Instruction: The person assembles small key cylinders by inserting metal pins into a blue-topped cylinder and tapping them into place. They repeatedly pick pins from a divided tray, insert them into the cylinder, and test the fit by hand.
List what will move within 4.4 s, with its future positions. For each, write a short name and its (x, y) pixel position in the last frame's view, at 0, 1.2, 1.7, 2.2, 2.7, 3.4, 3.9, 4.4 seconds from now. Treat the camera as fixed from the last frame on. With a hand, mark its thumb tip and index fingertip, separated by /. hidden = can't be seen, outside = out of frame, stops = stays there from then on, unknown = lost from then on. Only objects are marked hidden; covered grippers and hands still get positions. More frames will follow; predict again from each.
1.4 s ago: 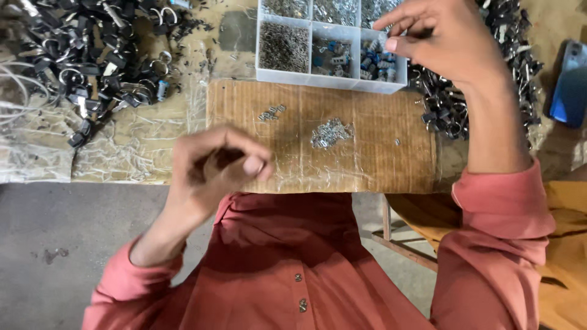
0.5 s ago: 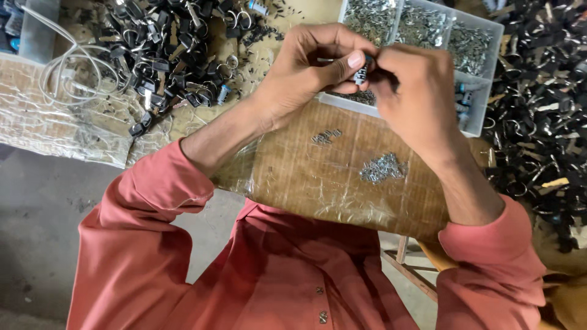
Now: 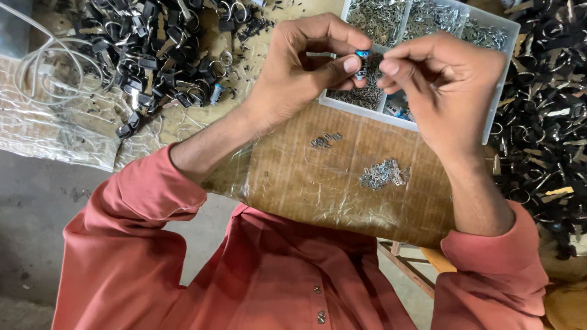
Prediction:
blue-topped key cylinder: (361, 64) (354, 54) (361, 65) (364, 69) (364, 71) (363, 66) stops
left hand: (357, 62)/(366, 45) (349, 52)/(356, 33) (355, 64)/(364, 48) (356, 67)/(364, 54) (357, 71)/(360, 60) (359, 70)/(359, 60) (359, 70)/(358, 56) (358, 66)/(359, 47)
right hand: (390, 56)/(388, 55) (387, 64)/(380, 65) (393, 60)/(389, 55) (378, 64)/(414, 47) (380, 70)/(402, 56) (382, 60)/(410, 53) (385, 64)/(409, 60) (391, 65)/(416, 46)

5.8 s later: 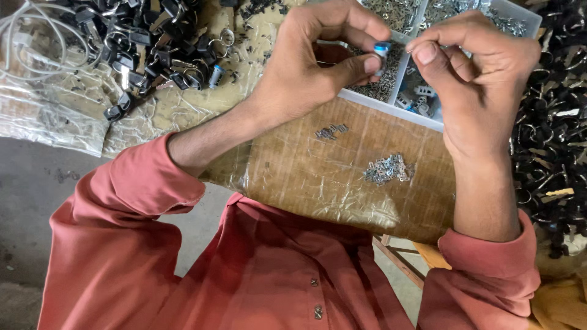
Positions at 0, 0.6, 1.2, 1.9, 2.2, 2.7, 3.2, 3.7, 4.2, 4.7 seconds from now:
blue-topped key cylinder: (381, 58) (378, 58) (381, 58) (315, 181) (273, 258) (183, 194) (181, 185) (209, 204) (317, 257) (376, 274)
pair of black-headed keys on a ring: hidden hidden hidden hidden (569, 162) (518, 195) (468, 228) stops
left hand: (371, 60)/(382, 38) (376, 58)/(381, 45) (375, 62)/(381, 47) (340, 29)/(344, 29) (257, 243)/(250, 227) (182, 204)/(178, 184) (186, 199)/(186, 183) (195, 208)/(194, 196) (313, 252)/(313, 245) (368, 266)/(378, 261)
right hand: (413, 48)/(414, 49) (397, 52)/(399, 57) (403, 58)/(423, 41) (577, 92)/outside (564, 160)/(586, 160) (552, 218)/(559, 223) (523, 267)/(528, 265) (404, 256)/(429, 230) (370, 255)/(401, 228) (405, 272)/(415, 274)

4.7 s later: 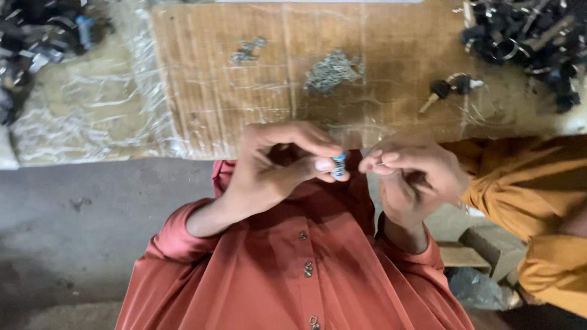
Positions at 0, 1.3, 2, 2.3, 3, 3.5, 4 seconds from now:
blue-topped key cylinder: (338, 166) (290, 161) (323, 154) (322, 202) (272, 196) (262, 189) (258, 177)
left hand: (328, 161)/(335, 150) (283, 155)/(284, 148) (314, 152)/(320, 137) (311, 196)/(318, 187) (271, 196)/(270, 186) (260, 187)/(259, 177) (255, 175)/(252, 165)
right hand: (379, 157)/(390, 154) (317, 156)/(311, 146) (347, 136)/(338, 141) (333, 197)/(351, 169) outside outside (432, 76)/(413, 70)

